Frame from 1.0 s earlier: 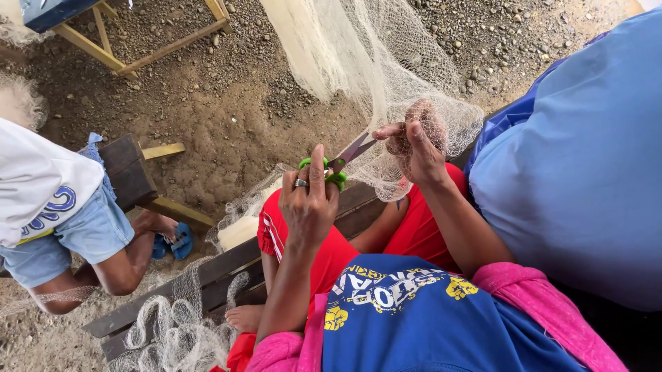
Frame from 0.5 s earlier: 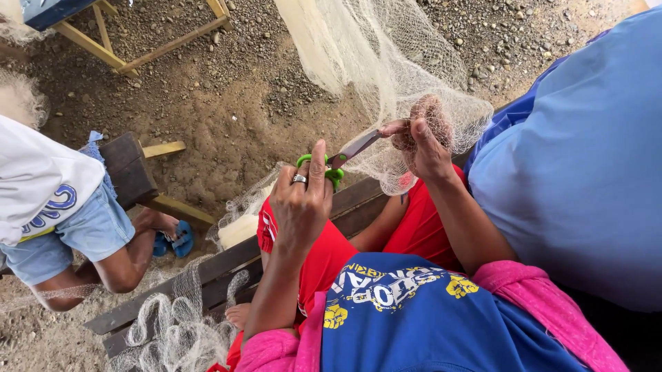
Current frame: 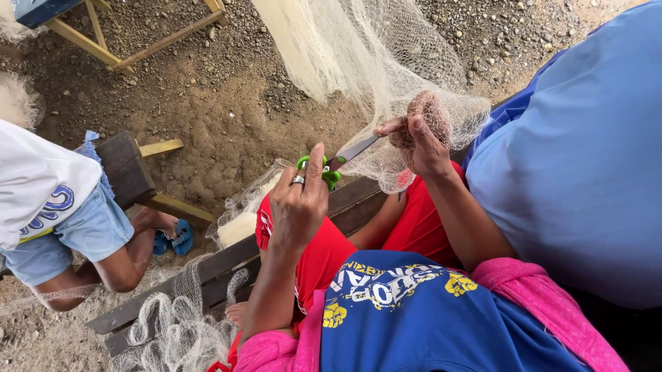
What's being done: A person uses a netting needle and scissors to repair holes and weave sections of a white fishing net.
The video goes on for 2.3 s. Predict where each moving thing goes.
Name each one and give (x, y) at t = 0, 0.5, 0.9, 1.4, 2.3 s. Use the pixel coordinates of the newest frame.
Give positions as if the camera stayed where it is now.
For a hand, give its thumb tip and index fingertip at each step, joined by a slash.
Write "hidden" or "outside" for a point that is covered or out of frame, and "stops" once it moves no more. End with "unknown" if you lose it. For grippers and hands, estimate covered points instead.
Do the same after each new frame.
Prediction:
green-handled scissors: (335, 162) (332, 162) (329, 162) (329, 165) (234, 276)
white fishing net: (401, 88) (393, 85) (390, 89) (388, 93) (371, 94)
left hand: (313, 176)/(318, 149) (316, 175)/(313, 151) (315, 172)/(310, 149) (311, 178)/(311, 152) (236, 283)/(232, 285)
right hand: (417, 121)/(381, 129) (411, 126)/(376, 134) (410, 119)/(371, 134) (405, 121)/(368, 134) (412, 99)/(399, 100)

